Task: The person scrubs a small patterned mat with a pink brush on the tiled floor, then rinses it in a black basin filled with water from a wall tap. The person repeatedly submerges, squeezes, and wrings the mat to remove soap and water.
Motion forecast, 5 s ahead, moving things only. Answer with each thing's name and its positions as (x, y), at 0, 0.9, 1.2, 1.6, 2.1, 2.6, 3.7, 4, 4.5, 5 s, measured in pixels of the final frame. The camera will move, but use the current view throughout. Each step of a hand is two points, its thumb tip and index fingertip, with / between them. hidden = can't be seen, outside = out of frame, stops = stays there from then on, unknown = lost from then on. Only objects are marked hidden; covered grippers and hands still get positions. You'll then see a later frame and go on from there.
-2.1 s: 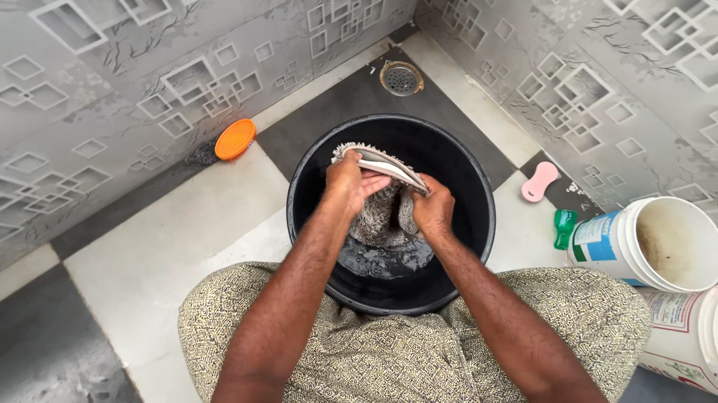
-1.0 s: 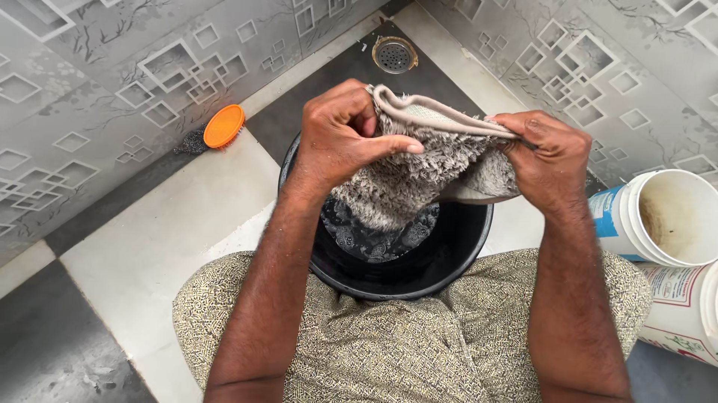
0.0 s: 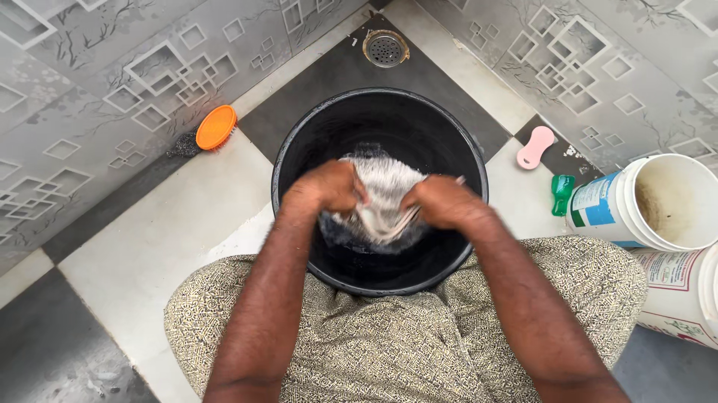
grey shaggy mat: (385, 196) (379, 176) (376, 180) (375, 203) (380, 224) (372, 207) (377, 182) (367, 183) (379, 212) (378, 209)
left hand: (346, 212)/(366, 199) (347, 205)/(348, 175) (340, 210)/(334, 190) (331, 223)/(337, 208) (342, 186)/(330, 187) (348, 159)/(329, 172) (360, 180)/(345, 154) (357, 187)/(345, 175) (378, 251)/(356, 212) (371, 272)/(358, 221)
right hand: (425, 216)/(402, 209) (385, 210)/(387, 178) (401, 223)/(393, 199) (408, 221)/(399, 213) (415, 210)/(414, 193) (403, 190)/(412, 175) (363, 191)/(364, 159) (360, 188)/(365, 149) (395, 249)/(388, 196) (401, 240)/(392, 222)

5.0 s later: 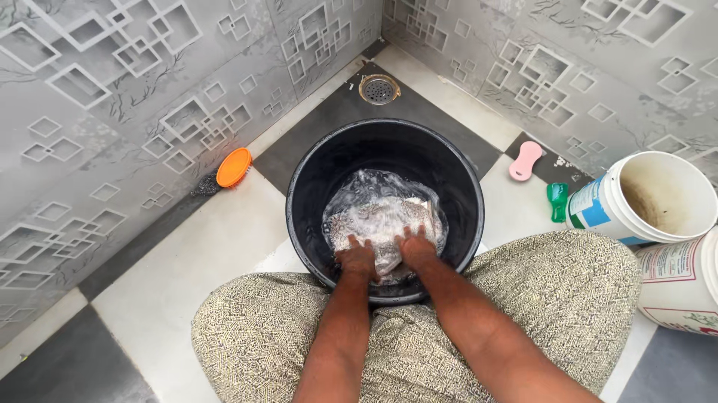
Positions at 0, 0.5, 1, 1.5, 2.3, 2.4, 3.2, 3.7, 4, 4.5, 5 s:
grey shaggy mat: (383, 227) (387, 238) (380, 241) (388, 223) (399, 201) (399, 205) (380, 219) (384, 212) (377, 207) stops
left hand: (380, 285)/(365, 240) (366, 252)/(368, 249) (345, 224)/(351, 219) (343, 199)/(358, 195) (353, 183)/(363, 178) (356, 182)/(366, 179) (369, 184)/(381, 173) (362, 179)/(376, 168) (352, 173)/(364, 160) (355, 178)/(366, 163) (347, 176)/(354, 161)
right hand: (407, 255)/(397, 239) (402, 242)/(403, 243) (390, 221)/(396, 220) (404, 188)/(403, 183) (445, 162)/(446, 171) (439, 167)/(440, 173) (379, 198)/(386, 195) (393, 221)/(394, 196) (389, 221)/(398, 204) (383, 230)/(381, 216) (367, 253)/(367, 244)

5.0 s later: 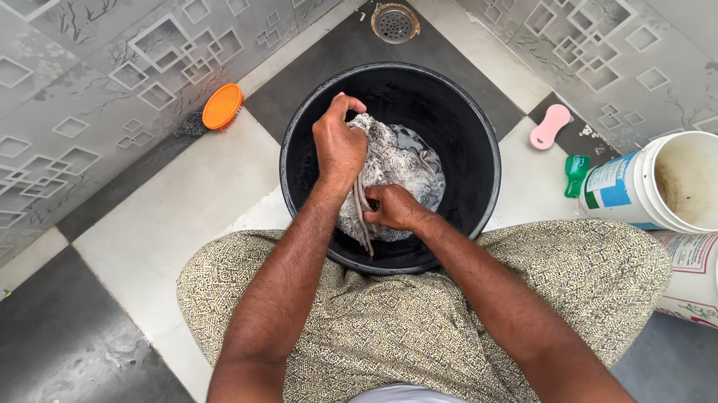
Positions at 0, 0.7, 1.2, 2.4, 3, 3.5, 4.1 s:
grey shaggy mat: (381, 174) (384, 173) (375, 173) (385, 171) (377, 171) (391, 150) (418, 141)
left hand: (350, 129)/(360, 111) (371, 143)/(384, 125) (357, 136)/(346, 131) (352, 137)/(344, 131) (349, 136)/(332, 132) (335, 113)/(364, 103) (400, 141)/(391, 106)
right hand: (366, 218)/(366, 208) (366, 180)/(384, 180) (379, 181)/(381, 180) (353, 208)/(368, 190) (394, 171)/(386, 154) (448, 129)/(435, 118) (506, 97)/(501, 93)

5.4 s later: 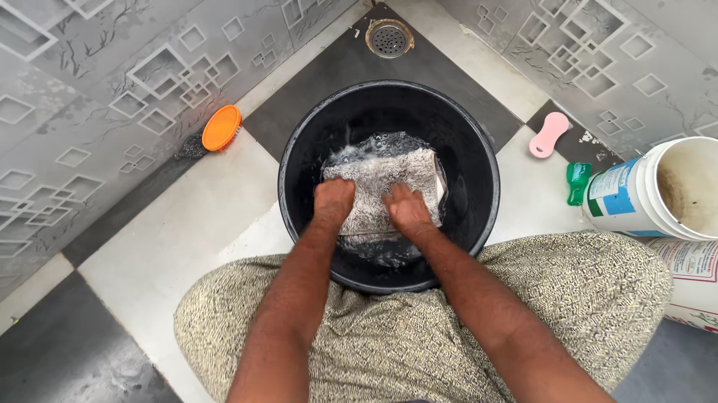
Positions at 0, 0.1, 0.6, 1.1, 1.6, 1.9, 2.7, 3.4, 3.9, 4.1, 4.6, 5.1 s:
grey shaggy mat: (379, 193) (378, 194) (377, 186) (378, 178) (376, 176) (375, 182) (390, 223) (383, 181) (383, 201) (383, 198) (381, 189) (380, 185)
left hand: (345, 194)/(348, 187) (355, 187)/(355, 168) (371, 185)/(354, 163) (373, 177)/(359, 156) (373, 176)/(349, 153) (372, 182)/(349, 163) (353, 207)/(355, 195) (360, 212)/(360, 189) (379, 206)/(367, 190) (375, 193)/(363, 170) (373, 181)/(362, 173) (370, 191)/(362, 176)
right hand: (394, 208)/(388, 197) (393, 194)/(387, 175) (385, 191)/(387, 160) (376, 179)/(378, 153) (379, 176)/(390, 137) (377, 180)/(389, 146) (419, 201)/(411, 189) (427, 200)/(418, 185) (385, 219)/(396, 202) (381, 205)/(384, 172) (373, 187)/(388, 170) (378, 195)/(386, 182)

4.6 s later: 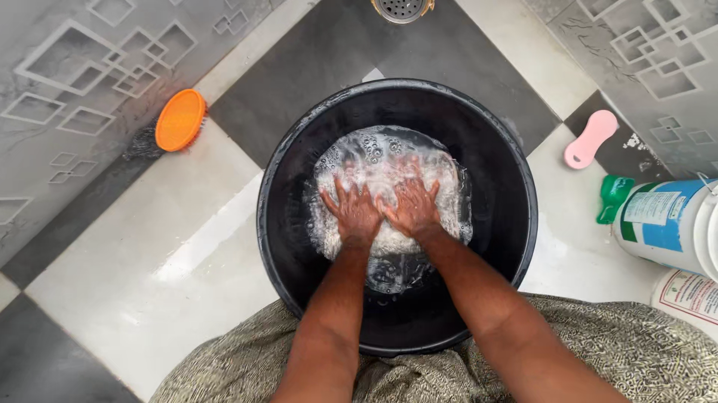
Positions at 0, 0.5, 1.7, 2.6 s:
grey shaggy mat: (387, 204) (385, 197) (398, 232) (391, 272)
left hand: (379, 195)/(365, 183) (375, 206)/(365, 186) (367, 280)/(369, 263) (352, 258)/(352, 245)
right hand: (379, 203)/(395, 179) (384, 210)/(392, 191) (414, 245)/(422, 246) (427, 250)/(428, 246)

